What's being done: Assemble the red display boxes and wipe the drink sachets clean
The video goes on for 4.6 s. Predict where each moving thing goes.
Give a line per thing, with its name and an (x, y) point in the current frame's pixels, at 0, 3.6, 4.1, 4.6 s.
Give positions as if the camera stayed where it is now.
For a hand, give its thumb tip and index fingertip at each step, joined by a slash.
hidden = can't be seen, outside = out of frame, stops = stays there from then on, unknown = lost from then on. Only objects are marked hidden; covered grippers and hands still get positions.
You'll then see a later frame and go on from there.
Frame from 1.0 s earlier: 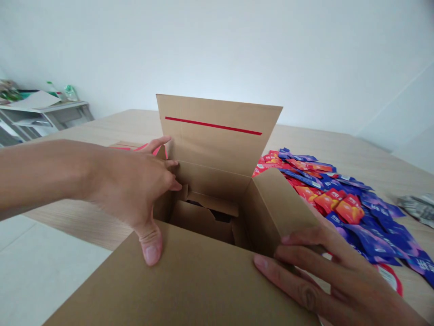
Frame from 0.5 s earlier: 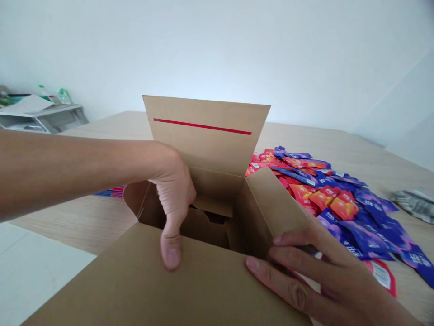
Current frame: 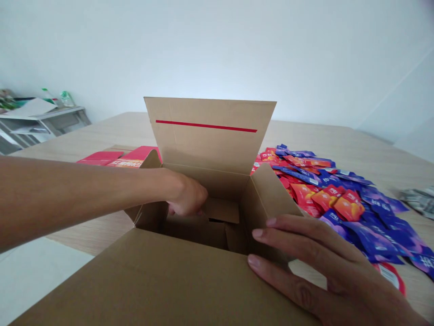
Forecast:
red display box: (202, 213) (221, 184) (238, 135) (216, 134)
left hand: (200, 217)/(195, 210) (170, 210)/(148, 158) (169, 153)/(117, 55) (189, 160)/(168, 125)

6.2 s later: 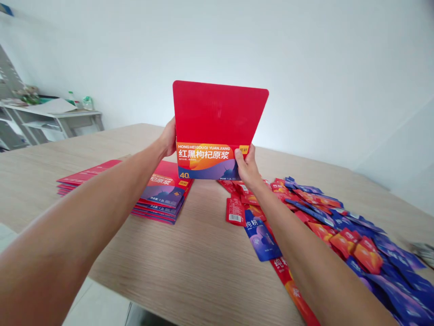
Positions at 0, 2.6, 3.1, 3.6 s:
red display box: (212, 140) (233, 233) (238, 237) (242, 240)
right hand: (237, 149)/(241, 139) (322, 305)/(298, 277) unknown

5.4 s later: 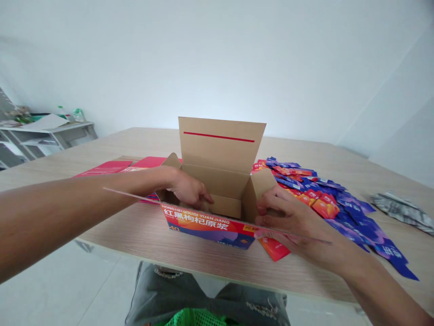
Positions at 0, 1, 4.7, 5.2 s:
red display box: (214, 199) (209, 178) (172, 117) (172, 117)
red display box: (125, 166) (125, 166) (141, 169) (191, 184)
left hand: (201, 209)/(216, 205) (178, 191)/(187, 174) (133, 170)/(128, 164) unknown
right hand: (256, 229)/(259, 236) (259, 202)/(252, 205) (158, 178)/(166, 182) (240, 200)/(254, 205)

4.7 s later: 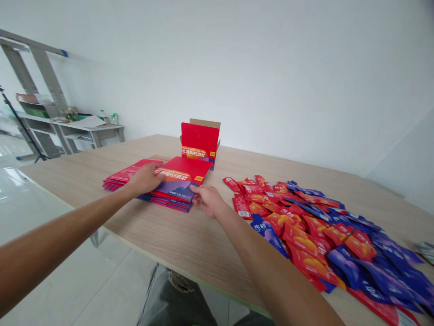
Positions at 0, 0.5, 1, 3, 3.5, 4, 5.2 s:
red display box: (166, 174) (223, 201) (260, 238) (230, 241) (241, 238) (238, 239) hidden
right hand: (187, 186)/(194, 190) (275, 221)/(287, 229) (272, 250)/(278, 214) unknown

